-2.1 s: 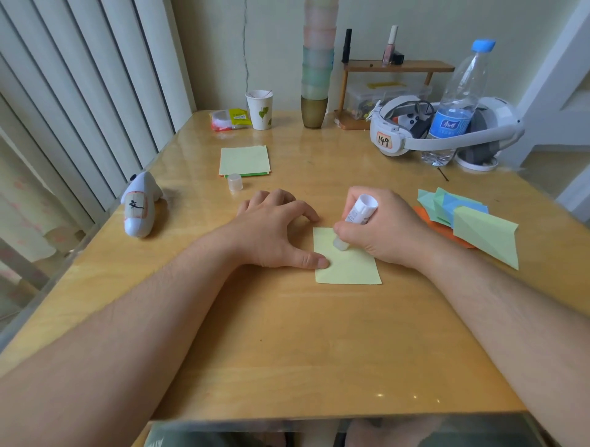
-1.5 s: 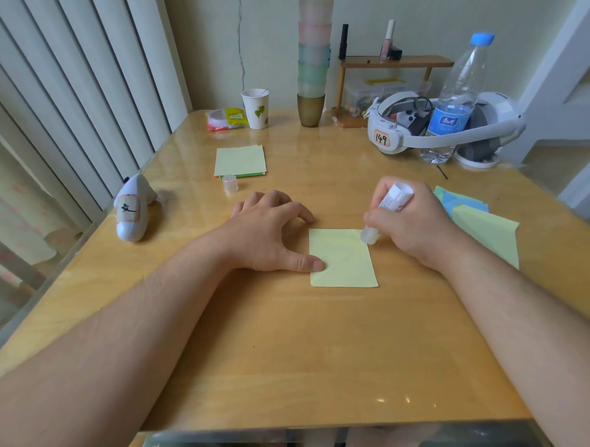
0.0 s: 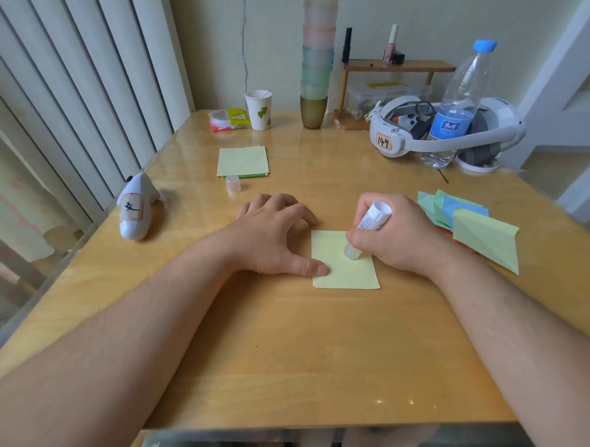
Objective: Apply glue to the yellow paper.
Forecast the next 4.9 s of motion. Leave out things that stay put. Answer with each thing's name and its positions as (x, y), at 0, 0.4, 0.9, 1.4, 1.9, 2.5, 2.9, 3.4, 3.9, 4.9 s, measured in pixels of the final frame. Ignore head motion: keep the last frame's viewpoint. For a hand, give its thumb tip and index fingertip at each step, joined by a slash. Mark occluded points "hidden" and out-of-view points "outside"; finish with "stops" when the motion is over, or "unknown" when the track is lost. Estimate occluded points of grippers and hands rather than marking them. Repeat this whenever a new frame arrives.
white glue stick: (367, 229) (376, 226) (387, 213) (340, 230) (348, 231) (373, 230) (378, 228) (345, 228) (336, 234) (373, 232)
right hand: (348, 234)/(363, 231) (361, 234)/(372, 228) (370, 217)/(382, 219) (319, 232)/(336, 232) (328, 235)/(344, 235) (360, 236)/(374, 231) (365, 232)/(379, 229) (321, 225)/(341, 232) (315, 236)/(334, 239) (356, 237)/(375, 234)

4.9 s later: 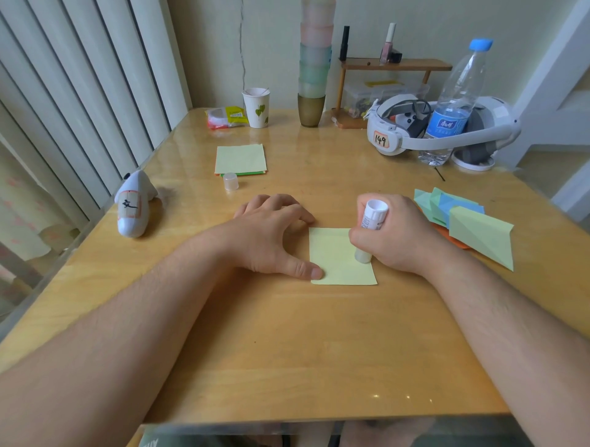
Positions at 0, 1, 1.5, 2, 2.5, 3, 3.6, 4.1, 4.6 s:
white glue stick: (371, 229) (336, 233) (339, 235) (367, 232) (374, 230) (340, 231) (337, 236) (372, 235) (378, 233)
right hand: (354, 234)/(373, 231) (313, 235)/(332, 236) (317, 240)/(339, 238) (345, 237)/(366, 235) (352, 234)/(369, 233) (317, 233)/(336, 234) (316, 242)/(336, 241) (349, 242)/(370, 238) (363, 241)/(376, 236)

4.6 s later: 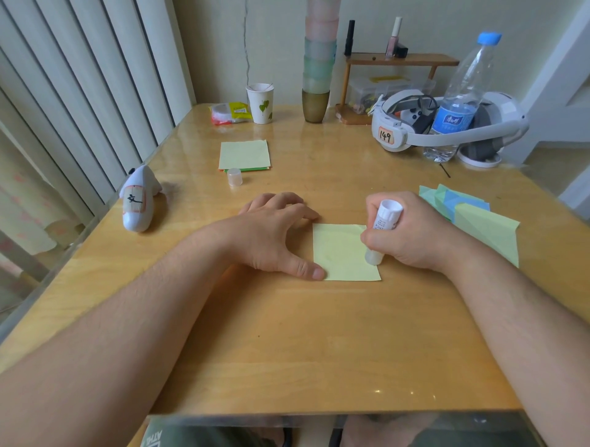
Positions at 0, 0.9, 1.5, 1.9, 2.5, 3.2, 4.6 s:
white glue stick: (383, 229) (349, 222) (345, 232) (354, 236) (396, 240) (347, 233) (389, 240)
left hand: (321, 275)/(321, 217) (321, 276)/(319, 217) (322, 278)/(320, 216) (322, 277)/(320, 217) (322, 276)/(321, 217) (317, 240)/(312, 196) (320, 247)/(313, 199)
right hand: (367, 237)/(380, 232) (327, 212)/(334, 226) (325, 238)/(334, 234) (330, 245)/(346, 239) (375, 248)/(386, 244) (325, 231)/(340, 234) (370, 244)/(384, 241)

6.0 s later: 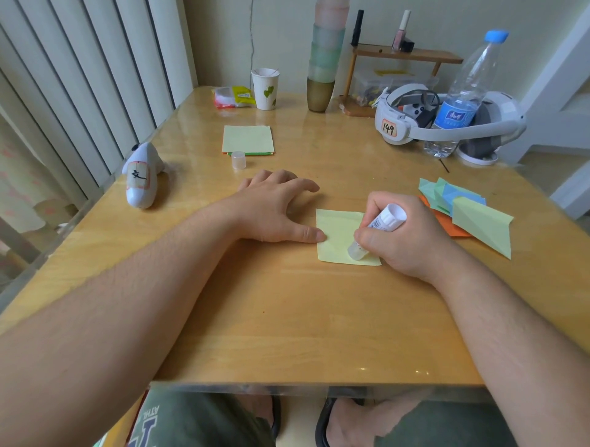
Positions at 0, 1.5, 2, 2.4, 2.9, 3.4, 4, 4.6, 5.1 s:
white glue stick: (378, 229) (346, 228) (385, 232) (397, 226) (369, 177) (337, 210) (330, 194) (342, 176) (329, 187)
left hand: (325, 234)/(319, 187) (327, 237)/(320, 190) (324, 237)/(321, 187) (323, 236)/(321, 188) (324, 238)/(322, 188) (318, 237)/(319, 182) (325, 250)/(325, 173) (325, 249)/(323, 172) (324, 239)/(320, 168)
right hand: (357, 235)/(369, 233) (324, 230)/(346, 228) (366, 237)/(379, 231) (379, 229)/(393, 225) (352, 181)/(363, 180) (320, 214)/(333, 211) (313, 195)/(332, 196) (323, 171)/(344, 177) (311, 185)/(329, 191)

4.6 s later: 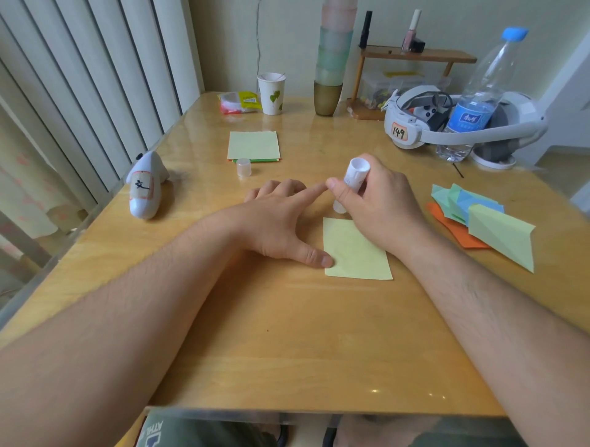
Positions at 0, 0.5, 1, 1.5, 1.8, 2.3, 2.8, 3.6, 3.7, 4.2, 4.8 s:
white glue stick: (350, 184) (337, 196) (336, 210) (339, 228) (342, 235) (354, 218) (339, 238) (345, 242) (343, 244) (346, 192) (334, 189)
left hand: (332, 261)/(331, 180) (332, 250)/(328, 176) (319, 261)/(330, 180) (307, 220)/(316, 171) (322, 230)/(323, 174) (313, 229)/(324, 175) (310, 220)/(324, 176) (320, 225)/(325, 176) (319, 224)/(325, 177) (316, 228)/(320, 173) (326, 238)/(323, 169)
right hand: (331, 179)/(352, 185) (317, 194)/(336, 200) (314, 209)/(331, 212) (318, 231)/(332, 230) (319, 240)/(334, 236) (333, 218)/(348, 221) (313, 245)/(331, 240) (323, 249)/(340, 246) (319, 253)/(335, 249) (325, 188)/(345, 192) (316, 186)/(335, 190)

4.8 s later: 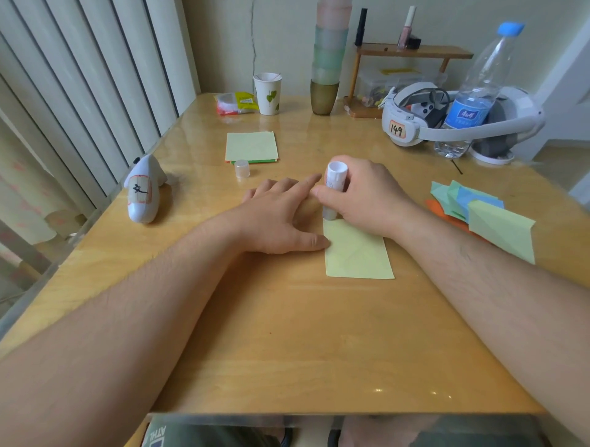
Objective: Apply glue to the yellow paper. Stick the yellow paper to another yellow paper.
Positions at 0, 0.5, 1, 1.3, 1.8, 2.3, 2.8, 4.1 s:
white glue stick: (334, 189) (397, 202) (388, 192) (387, 198) (392, 228) (382, 139) (296, 141) (249, 155)
left hand: (327, 238)/(321, 169) (327, 238)/(321, 173) (326, 238)/(322, 173) (326, 238)/(322, 173) (328, 239)/(322, 175) (323, 182)/(320, 174) (298, 148)/(306, 153) (271, 150)/(244, 124)
right hand: (315, 186)/(334, 189) (371, 197)/(387, 201) (367, 189)/(382, 193) (365, 194)/(380, 198) (367, 234)/(380, 230) (392, 125)/(383, 131) (295, 167)/(305, 149) (415, 186)/(396, 179)

